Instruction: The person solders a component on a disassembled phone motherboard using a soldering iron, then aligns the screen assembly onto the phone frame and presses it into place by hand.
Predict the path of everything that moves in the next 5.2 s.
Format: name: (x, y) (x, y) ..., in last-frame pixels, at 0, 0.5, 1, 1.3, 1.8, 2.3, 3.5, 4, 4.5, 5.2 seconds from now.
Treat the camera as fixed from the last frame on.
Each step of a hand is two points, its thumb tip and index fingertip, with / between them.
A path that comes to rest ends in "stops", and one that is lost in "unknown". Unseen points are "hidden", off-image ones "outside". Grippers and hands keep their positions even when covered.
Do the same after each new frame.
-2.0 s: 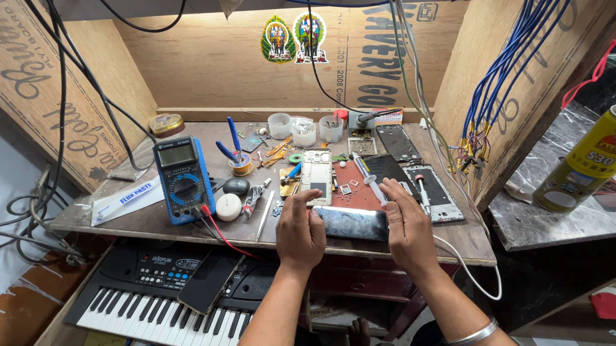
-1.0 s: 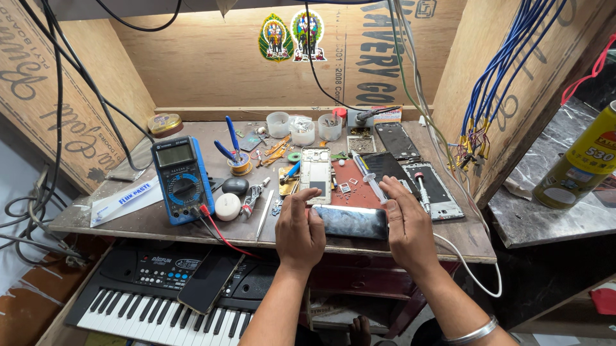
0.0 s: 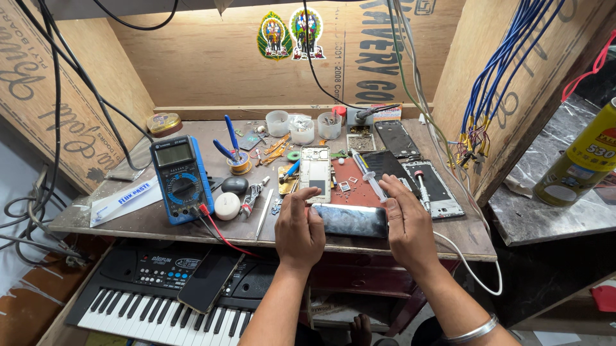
left hand: (310, 208)/(314, 190) (311, 209)/(314, 190) (315, 205)/(317, 187) (317, 202)/(319, 183) (322, 199)/(326, 179) (318, 200)/(320, 181) (314, 200)/(316, 177) (315, 203)/(317, 177) (318, 202)/(315, 182) (324, 203)/(319, 185)
right hand: (391, 199)/(382, 183) (391, 200)/(382, 185) (389, 198)/(380, 183) (387, 196)/(378, 182) (373, 195)/(366, 176) (374, 191)/(369, 179) (384, 192)/(379, 177) (381, 194)/(373, 173) (387, 197)/(380, 176) (384, 202)/(379, 179)

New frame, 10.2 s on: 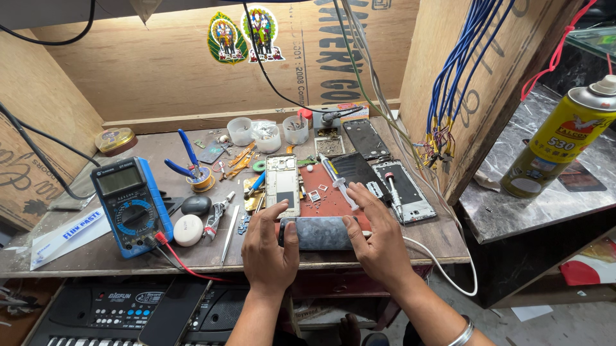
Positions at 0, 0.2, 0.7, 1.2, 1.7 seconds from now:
left hand: (291, 222)/(283, 204) (291, 221)/(283, 203) (289, 221)/(283, 203) (277, 218)/(271, 204) (268, 234)/(273, 218)

